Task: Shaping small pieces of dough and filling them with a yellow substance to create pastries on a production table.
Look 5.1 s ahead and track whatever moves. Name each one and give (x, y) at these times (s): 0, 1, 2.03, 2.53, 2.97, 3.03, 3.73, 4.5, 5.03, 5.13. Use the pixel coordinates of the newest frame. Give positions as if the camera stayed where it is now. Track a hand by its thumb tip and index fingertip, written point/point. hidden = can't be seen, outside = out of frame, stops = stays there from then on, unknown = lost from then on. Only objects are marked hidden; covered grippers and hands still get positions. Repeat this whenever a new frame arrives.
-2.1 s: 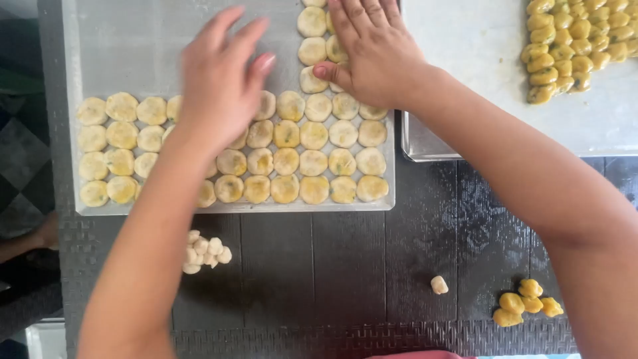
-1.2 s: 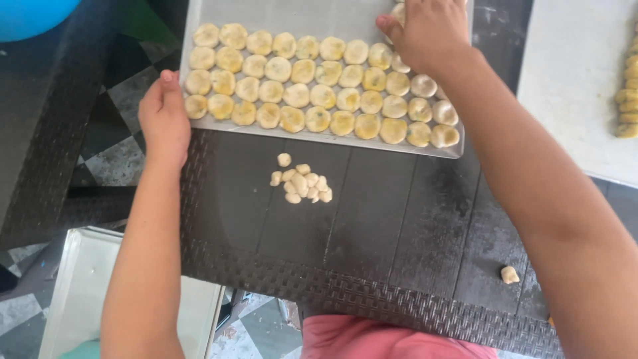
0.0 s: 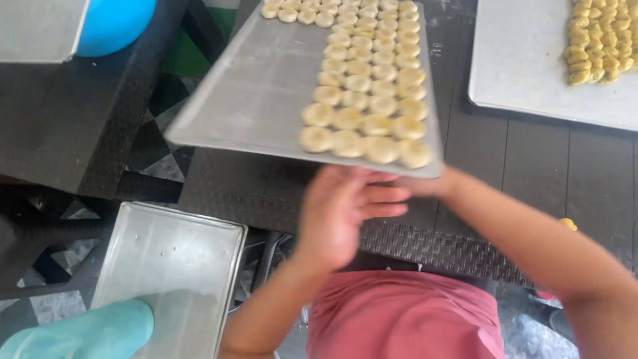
metal tray of shaped pastries: (324, 85) (371, 66) (338, 4) (340, 22) (341, 36) (342, 38) (388, 63) stops
pale dough piece: (486, 207) (486, 207) (486, 207) (486, 207) (486, 207) (486, 207) (472, 201) (457, 195) stops
yellow filling ball: (588, 246) (588, 246) (588, 246) (588, 246) (588, 246) (588, 246) (588, 246) (588, 246) (588, 247) (602, 240)
left hand: (365, 173)/(371, 169) (270, 221)/(282, 215) (235, 169)/(235, 166) (237, 166)/(236, 166) (252, 160)/(253, 156) (255, 152)/(259, 146) (381, 144)/(394, 136) (459, 227)/(459, 184) (473, 230)/(474, 190) (475, 227)/(475, 190)
right hand: (390, 146)/(371, 108) (417, 125)/(414, 134) (294, 7)/outside unknown

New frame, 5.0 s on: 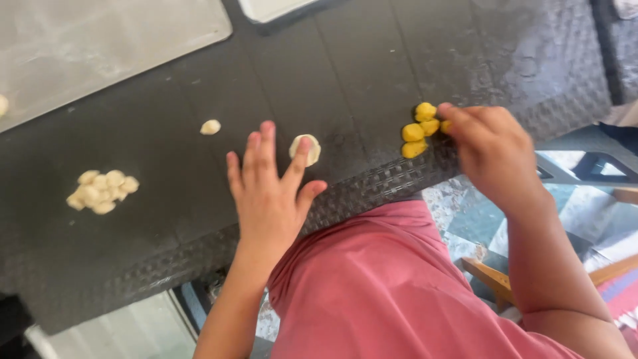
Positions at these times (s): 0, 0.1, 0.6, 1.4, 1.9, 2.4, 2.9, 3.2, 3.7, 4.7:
pale dough piece: (305, 151) (303, 152) (302, 152) (307, 170) (297, 163) (304, 161) (307, 161) (304, 171) (274, 64) (274, 64)
pale dough piece: (210, 127) (210, 127) (210, 127) (210, 127) (210, 127) (210, 127) (210, 127) (236, 136) (282, 154) (324, 160)
yellow filling ball: (446, 127) (452, 117) (300, 159) (301, 174) hidden hidden hidden hidden hidden hidden
left hand: (327, 186)/(307, 142) (327, 182)/(307, 140) (296, 151)/(297, 150) (304, 185)/(284, 162) (305, 179)/(297, 165) (304, 170)/(280, 139) (289, 177)/(278, 154) (212, 139)/(209, 125) (289, 166)/(275, 150) (342, 196)/(324, 152)
right hand: (464, 127)/(445, 109) (461, 115)/(446, 103) (311, 167)/(304, 156) (306, 173)/(301, 157) (306, 164)/(297, 153) (294, 160)/(293, 128) (307, 171)/(287, 135) (303, 179)/(297, 163) (290, 159)/(287, 138) (443, 129)/(410, 114)

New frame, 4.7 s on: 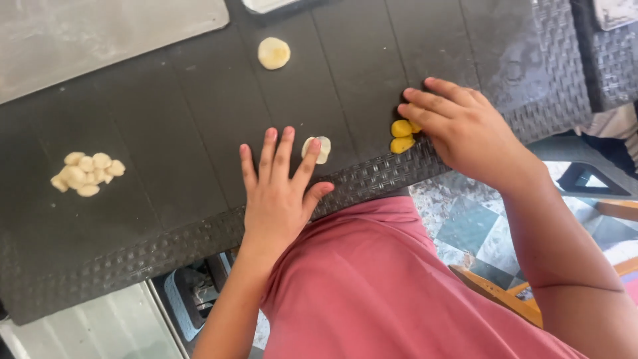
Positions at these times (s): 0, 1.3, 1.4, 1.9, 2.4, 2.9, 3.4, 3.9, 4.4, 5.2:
pale dough piece: (317, 150) (314, 156) (319, 154) (308, 146) (308, 146) (307, 154) (312, 154) (303, 58) (310, 41) (310, 41)
left hand: (333, 185)/(317, 141) (313, 162)/(307, 152) (312, 162)/(310, 150) (310, 158)/(293, 137) (304, 156)/(304, 153) (308, 168)/(278, 128) (208, 166)/(192, 146) (74, 190)/(47, 180) (81, 179)/(60, 181) (232, 167)/(229, 145)
right hand: (434, 125)/(402, 109) (311, 160)/(312, 149) (314, 163)/(313, 142) (308, 142)/(305, 136) (313, 147)/(299, 141) (302, 156)/(294, 122) (301, 160)/(295, 128) (306, 75)/(305, 81) (317, 159)/(310, 143) (284, 153)/(278, 141)

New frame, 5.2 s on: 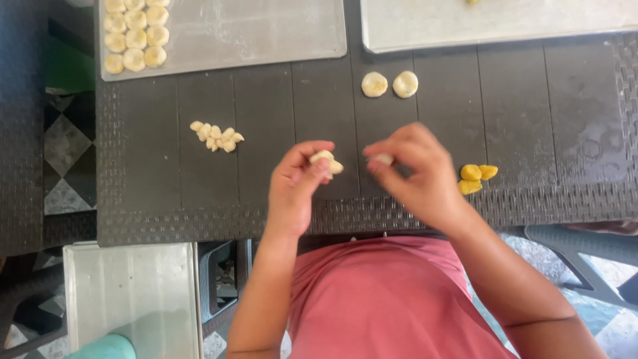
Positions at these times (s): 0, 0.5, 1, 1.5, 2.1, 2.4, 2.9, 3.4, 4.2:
pale dough piece: (382, 160) (382, 117) (382, 117) (382, 117) (382, 117) (382, 117) (382, 117) (382, 117) (391, 123)
pale dough piece: hidden (371, 163) (388, 156) (378, 152) (366, 172) (381, 175) (384, 165) (376, 169) (364, 175)
pale dough piece: (323, 160) (347, 169) (323, 132) (321, 133) (321, 133) (321, 133) (321, 133) (321, 133) (328, 140)
pale dough piece: hidden hidden hidden (290, 140) (282, 148) (277, 153) (269, 161) hidden hidden
left hand: (327, 159)/(326, 142) (332, 168)/(336, 160) (316, 146)/(320, 124) (293, 140)/(294, 134) (373, 176)/(372, 160) (373, 183)/(374, 177) (277, 168)/(267, 152) (340, 194)/(340, 186) (312, 143)/(328, 133)
right hand: (374, 158)/(373, 147) (362, 165)/(362, 153) (382, 161)/(383, 146) (374, 167)/(376, 153) (373, 172)/(371, 161) (368, 184)/(366, 173) (370, 170)/(363, 165) (333, 198)/(331, 178) (398, 133)/(385, 120)

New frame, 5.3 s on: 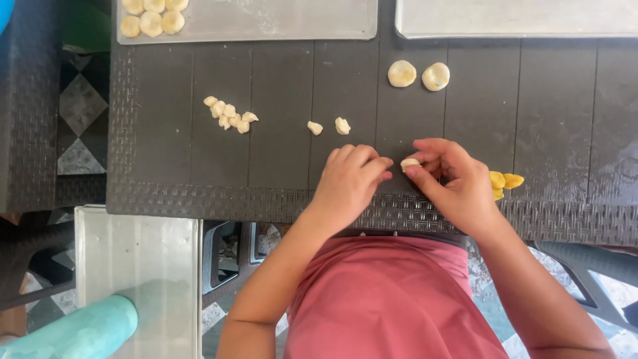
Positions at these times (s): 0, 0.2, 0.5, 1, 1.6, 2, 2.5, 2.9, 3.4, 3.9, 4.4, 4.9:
pale dough piece: (410, 164) (395, 155) (396, 163) (395, 158) (392, 162) (391, 163) (400, 175) (393, 160) (384, 160) (387, 160) (388, 166) (390, 166)
pale dough piece: (374, 138) (373, 132) (368, 123) stops
yellow filling ball: (513, 181) (513, 181) (513, 181) (469, 172) (413, 161) hidden hidden hidden hidden hidden hidden hidden
left hand: (388, 173)/(387, 165) (378, 154)/(386, 144) (399, 199)/(394, 158) (395, 200)/(395, 161) (389, 166)/(388, 152) (387, 176)/(387, 163) (390, 183)/(392, 168) (399, 174)/(391, 146) (381, 168)/(387, 159) (382, 160)/(381, 133) (380, 172)/(370, 141) (370, 160)/(377, 148)
right hand: (411, 169)/(414, 149) (394, 160)/(396, 151) (392, 190)/(396, 160) (512, 186)/(487, 158) (415, 166)/(415, 152) (392, 168)/(394, 147) (397, 188)/(400, 163) (398, 157)/(393, 155) (394, 159)/(391, 142) (390, 156)/(395, 147) (381, 167)/(395, 137) (387, 166)/(389, 148)

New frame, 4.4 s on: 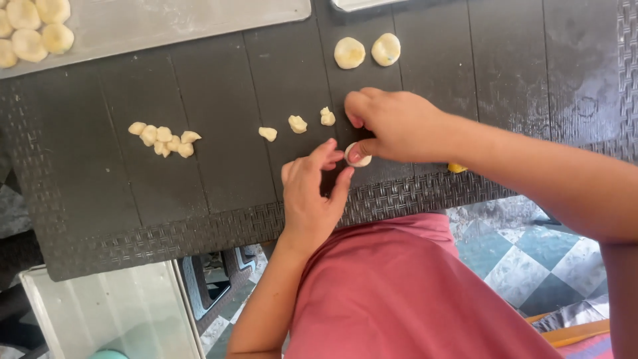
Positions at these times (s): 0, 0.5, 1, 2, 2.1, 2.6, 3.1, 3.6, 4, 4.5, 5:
pale dough piece: (358, 155) (359, 154) (407, 45) (416, 40) stops
pale dough piece: (327, 117) (327, 117) (345, 128) (372, 152) (372, 151) (376, 150) (372, 150) (378, 165) (374, 158) (358, 153) (364, 165)
yellow filling ball: hidden hidden hidden hidden hidden (417, 147) (378, 149) (384, 166) hidden hidden hidden
left hand: (352, 169)/(335, 139) (339, 160)/(343, 146) (348, 134)/(349, 120) (385, 200)/(375, 146) (385, 200)/(375, 148) (373, 155)/(370, 139) (372, 160)/(368, 151) (370, 173)/(372, 153) (385, 170)/(376, 144) (361, 163)/(358, 164) (357, 174)/(348, 165)
right hand: (351, 161)/(359, 125) (358, 159)/(356, 138) (415, 81)/(416, 72) (433, 159)/(419, 125) (477, 160)/(448, 136) (416, 157)/(419, 135) (378, 153)/(376, 139) (377, 175)/(379, 152) (376, 153)/(371, 149) (374, 157)/(357, 148) (355, 166)/(359, 132)

